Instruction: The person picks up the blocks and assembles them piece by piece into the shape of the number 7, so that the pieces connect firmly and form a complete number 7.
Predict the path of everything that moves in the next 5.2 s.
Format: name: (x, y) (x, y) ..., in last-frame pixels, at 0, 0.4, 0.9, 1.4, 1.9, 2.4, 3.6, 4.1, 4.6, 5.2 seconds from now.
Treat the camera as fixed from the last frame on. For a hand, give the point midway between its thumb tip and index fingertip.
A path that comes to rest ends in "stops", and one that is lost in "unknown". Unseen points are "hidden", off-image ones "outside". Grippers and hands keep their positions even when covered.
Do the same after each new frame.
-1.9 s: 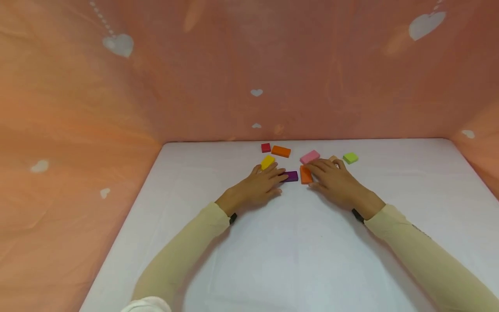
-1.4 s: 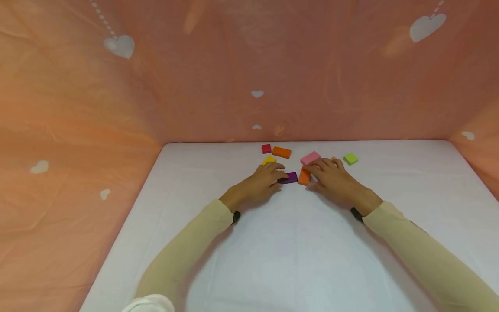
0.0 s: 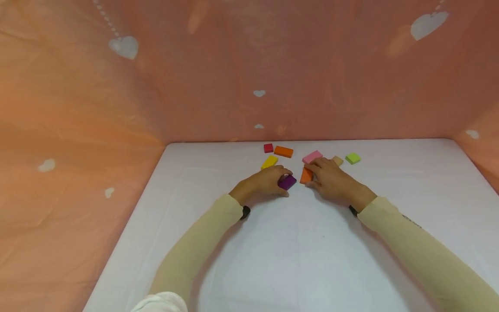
purple rectangular block: (287, 182) (284, 183) (277, 191) (270, 201) (270, 211) stops
left hand: (288, 185) (285, 186) (278, 194) (271, 204) (271, 215) stops

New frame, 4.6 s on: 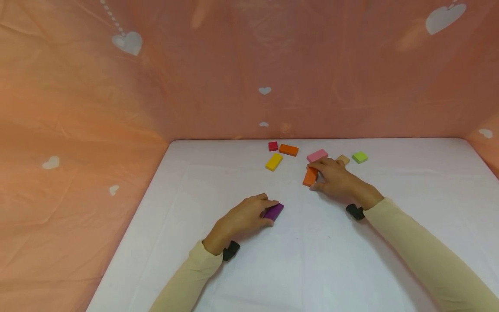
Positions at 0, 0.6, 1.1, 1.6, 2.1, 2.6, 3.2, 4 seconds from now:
orange rectangular block: (310, 177) (307, 179) (305, 181) (304, 182) (301, 185) (292, 193) (287, 197) (287, 198)
right hand: (306, 178) (304, 179) (302, 182) (301, 183) (298, 186) (289, 193) (283, 199) (283, 200)

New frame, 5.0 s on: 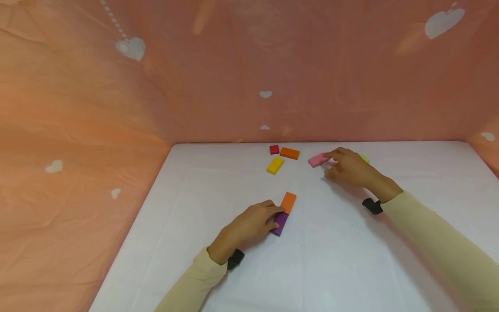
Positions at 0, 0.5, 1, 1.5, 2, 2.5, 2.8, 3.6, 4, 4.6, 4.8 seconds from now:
pink rectangular block: (318, 159) (317, 160) (315, 161) (313, 163) (311, 168) (304, 175) (300, 181) (295, 187) (295, 189) stops
right hand: (322, 165) (314, 160) (313, 161) (313, 164) (309, 167) (303, 175) (299, 181) (293, 188) (291, 190) stops

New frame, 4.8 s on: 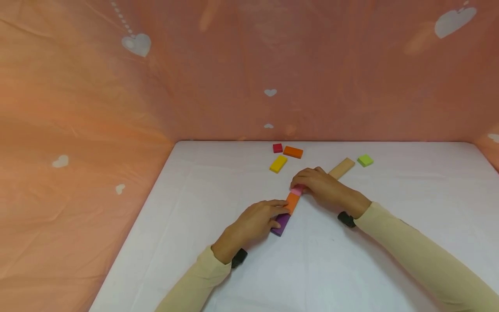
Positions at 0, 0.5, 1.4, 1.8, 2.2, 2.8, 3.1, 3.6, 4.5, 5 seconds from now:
long natural wood block: (342, 169) (342, 169) (342, 169) (342, 169) (342, 169) (338, 173) (338, 173) (337, 173) (333, 169) (324, 168)
right hand: (292, 192) (293, 192) (294, 195) (294, 195) (309, 182) (336, 172) (336, 172) (336, 172) (332, 169) (322, 168)

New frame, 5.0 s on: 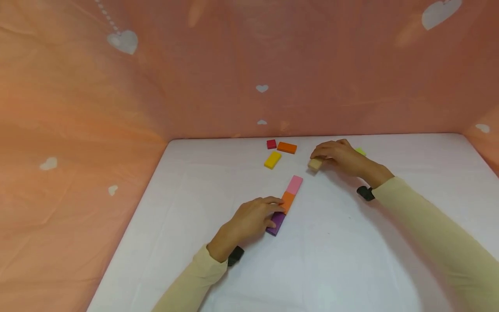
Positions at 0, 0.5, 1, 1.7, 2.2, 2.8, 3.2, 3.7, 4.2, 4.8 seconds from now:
long natural wood block: (316, 163) (305, 169) (301, 171) (302, 173) (302, 173) (306, 167) stops
right hand: (315, 163) (302, 169) (298, 172) (298, 174) (298, 174) (325, 164) (345, 158) (353, 156) (353, 156) (349, 155)

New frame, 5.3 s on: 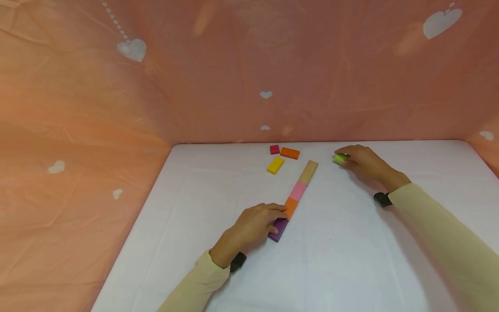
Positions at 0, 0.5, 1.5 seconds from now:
lime green square block: (340, 159) (324, 158) hidden
right hand: (336, 160) (321, 160) unknown

